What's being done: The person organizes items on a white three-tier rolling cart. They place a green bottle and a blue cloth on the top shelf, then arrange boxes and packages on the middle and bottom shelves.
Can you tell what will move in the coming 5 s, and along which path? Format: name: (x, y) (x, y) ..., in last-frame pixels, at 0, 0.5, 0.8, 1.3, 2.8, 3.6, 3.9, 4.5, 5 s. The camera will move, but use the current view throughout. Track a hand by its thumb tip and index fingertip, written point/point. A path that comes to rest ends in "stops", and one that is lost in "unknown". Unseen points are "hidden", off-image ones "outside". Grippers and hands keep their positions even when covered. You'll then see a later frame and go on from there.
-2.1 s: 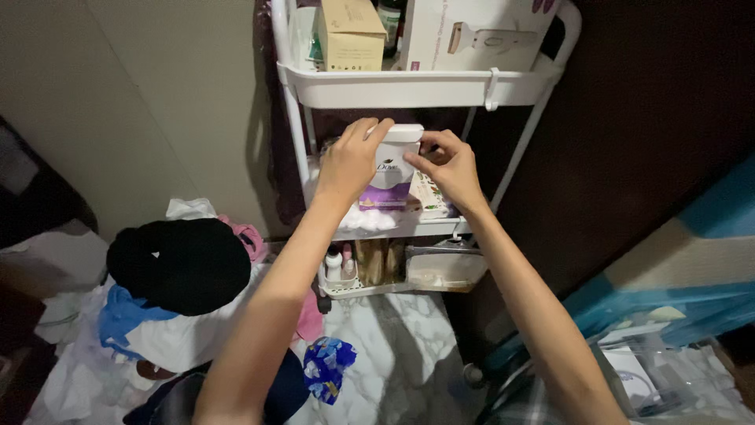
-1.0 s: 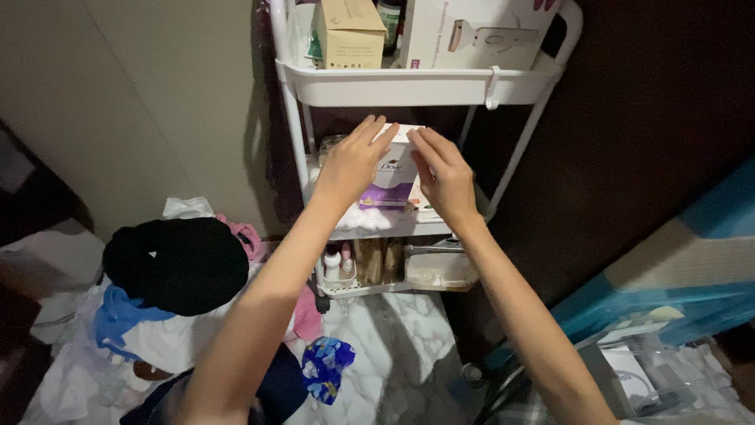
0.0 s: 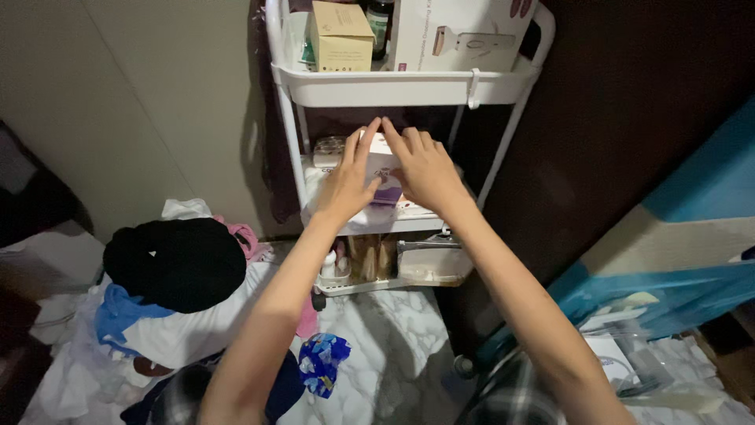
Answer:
white and purple Dove box: (382, 170) (380, 165) (391, 116) (387, 7) (384, 43) stops
translucent drawstring pouch: hidden hidden (442, 163) (442, 163) (417, 160) (433, 153) (417, 195) (415, 181) (403, 173)
left hand: (380, 184)/(375, 121) (368, 174)/(354, 138) (385, 73)/(370, 46) outside (405, 203)/(395, 183) (404, 193)/(391, 166) (381, 193)/(406, 153) (375, 188)/(376, 181) (384, 202)/(391, 206)
right hand: (396, 176)/(387, 121) (402, 159)/(367, 132) (417, 87)/(419, 33) (457, 45)/outside (427, 186)/(421, 147) (436, 156)/(435, 156) (411, 216)/(400, 197) (418, 177)/(418, 164) (404, 174)/(411, 150)

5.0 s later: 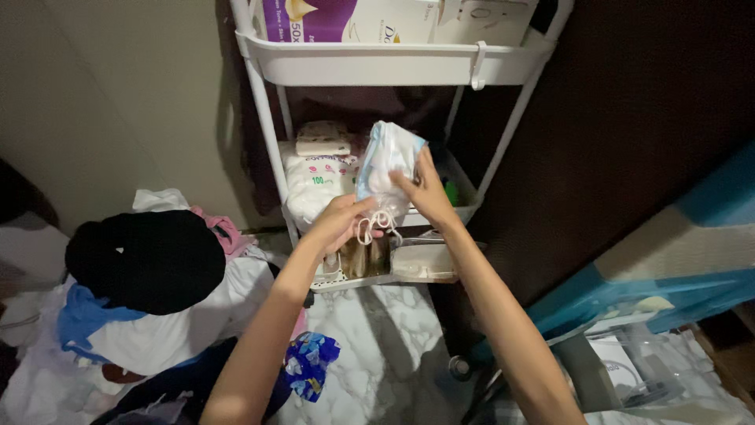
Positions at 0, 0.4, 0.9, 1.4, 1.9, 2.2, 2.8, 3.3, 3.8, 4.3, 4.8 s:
translucent drawstring pouch: (388, 169) (365, 203) (366, 193) (461, 59) outside (464, 24) hidden hidden hidden hidden hidden
left hand: (371, 199)/(379, 204) (338, 181)/(359, 188) (364, 186)/(362, 179) (373, 163)/(378, 155) (445, 35)/outside (456, 57)/outside (437, 79)/(447, 3) (437, 73)/outside (436, 73)/outside (431, 79)/outside (429, 81)/outside
right hand: (391, 170)/(399, 144) (396, 222)/(376, 212) (380, 190)/(378, 177) (481, 76)/(479, 52) outside (476, 23)/outside (455, 41)/(455, 42) (453, 42)/outside (456, 35)/(448, 18) (453, 43)/(447, 24) (450, 45)/(444, 25)

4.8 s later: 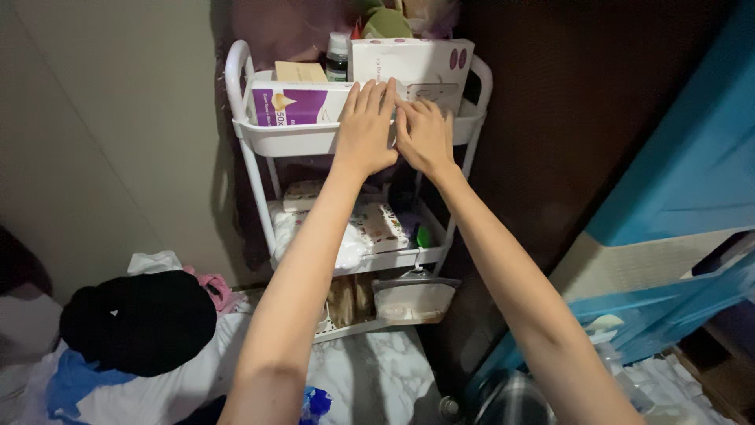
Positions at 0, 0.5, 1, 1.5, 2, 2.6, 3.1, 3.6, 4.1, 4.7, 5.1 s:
clear toothbrush case: (345, 204) (345, 204) (345, 204) (348, 206) (366, 220) (331, 57) (272, 65) (273, 72) (275, 79) stops
bright pink packet: hidden hidden hidden hidden hidden hidden (310, 200) (310, 200) (310, 200) (321, 203) (326, 204)
left hand: (389, 143)/(390, 79) (382, 174)/(370, 115) (354, 278)/(341, 238) (346, 252)/(340, 248) (343, 253)/(339, 249) (300, 97)/(296, 71) (240, 58)/(231, 51) (252, 75)/(223, 39) (342, 243)/(334, 222) (339, 249)/(316, 228) (341, 252)/(318, 231)
right hand: (401, 113)/(395, 99) (421, 129)/(440, 93) (393, 238)/(411, 225) (346, 218)/(369, 216) (405, 237)/(396, 237) (389, 73)/(375, 60) (275, 60)/(303, 35) (258, 49)/(277, 26) (365, 222)/(364, 212) (330, 210)/(341, 201) (355, 218)/(361, 216)

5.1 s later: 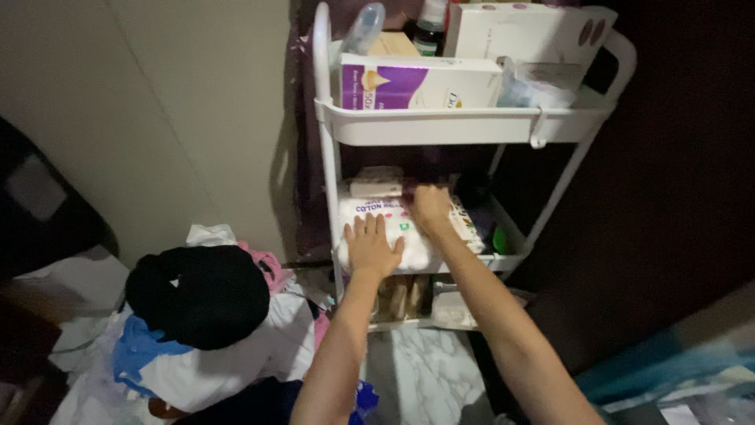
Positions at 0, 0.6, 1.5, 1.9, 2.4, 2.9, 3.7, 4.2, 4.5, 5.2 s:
bag of cotton balls: (382, 233) (382, 233) (382, 233) (385, 235) (399, 241) (400, 235) (414, 253) (484, 361) (477, 360) (426, 384)
bright pink packet: (409, 192) (422, 242) (395, 181) (401, 184) (481, 236) (494, 242) (565, 216) (567, 228) (496, 263) (384, 227)
small patterned tissue pack: (376, 182) (376, 182) (384, 191) (395, 192) (467, 248) (481, 253) (541, 221) (540, 228) (475, 263) (387, 244)
floral tissue pack with purple end: (464, 226) (464, 226) (464, 226) (464, 226) (464, 226) (502, 283) (541, 245) (527, 245) (471, 286) (389, 262)
left hand: (400, 240)/(377, 214) (407, 249)/(371, 205) (403, 245)/(371, 214) (402, 245)/(370, 214) (401, 249)/(373, 217) (370, 216)/(366, 205) (396, 262)/(427, 240) (462, 381)/(480, 363) (446, 341)/(465, 329) (425, 358)/(433, 355)
right hand: (414, 204)/(420, 202) (426, 217)/(425, 209) (380, 210)/(399, 206) (400, 208)/(412, 206) (469, 271)/(459, 221) (471, 266)/(458, 213) (489, 230)/(511, 189) (483, 236)/(502, 189) (450, 259)/(456, 216) (381, 261)/(375, 218)

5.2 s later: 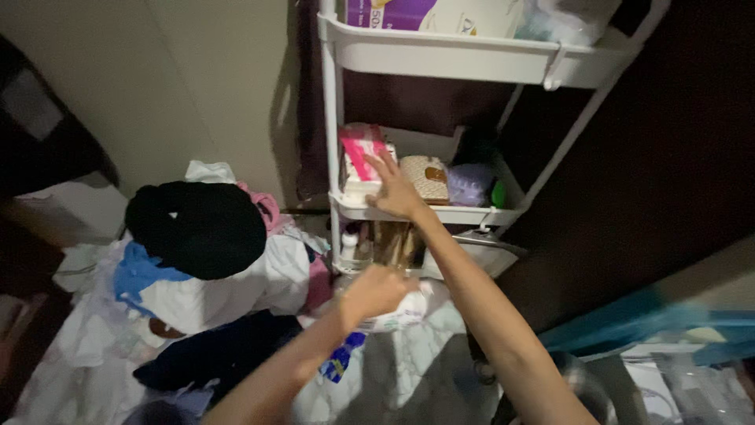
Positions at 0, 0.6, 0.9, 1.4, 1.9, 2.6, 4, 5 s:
bag of cotton balls: (389, 301) (438, 188) (456, 180) (478, 146) (449, 138) (406, 122) (395, 161) (395, 161)
bright pink packet: (363, 153) (339, 122) stops
small patterned tissue pack: (367, 172) (383, 170) (395, 167) stops
floral tissue pack with purple end: (367, 190) (342, 175) (329, 167) stops
lavender pouch: (470, 183) (470, 183) (470, 183) (470, 183) (470, 183) (463, 185) (463, 168) (463, 168)
left hand: (401, 291)/(409, 290) (461, 216)/(480, 204) (453, 244)/(469, 208) (382, 198)/(385, 168) (403, 132)/(390, 129) (368, 113)/(380, 117) (432, 151)/(420, 132) (436, 139)/(428, 137)
right hand: (368, 201)/(365, 156) (470, 173)/(459, 174) (481, 165)/(471, 165) (509, 129)/(502, 127) (485, 115)/(463, 116) (462, 208)/(464, 173) (459, 144)/(482, 120) (457, 108)/(479, 77)

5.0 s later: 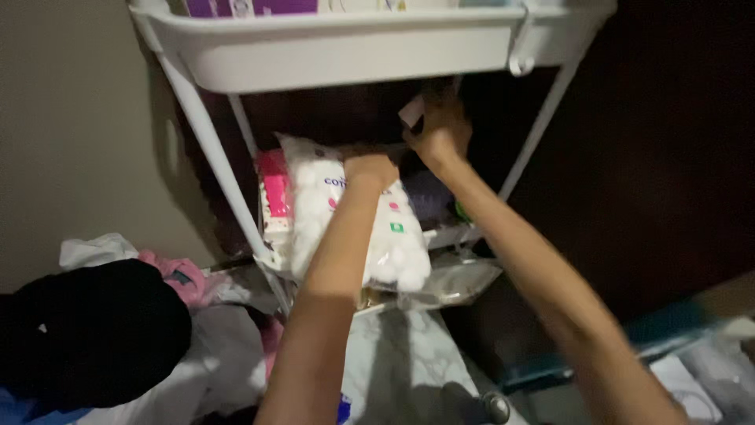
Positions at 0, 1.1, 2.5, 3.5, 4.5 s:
small pale pink box: (415, 111) (403, 344) hidden (409, 339) (409, 339)
left hand: (391, 165)/(382, 163) (418, 177)/(402, 172) (405, 126)/(402, 122) stops
right hand: (407, 133)/(425, 94) (398, 357)/(403, 331) (436, 142)/(438, 148) (444, 141)/(447, 145) (431, 137)/(433, 140)

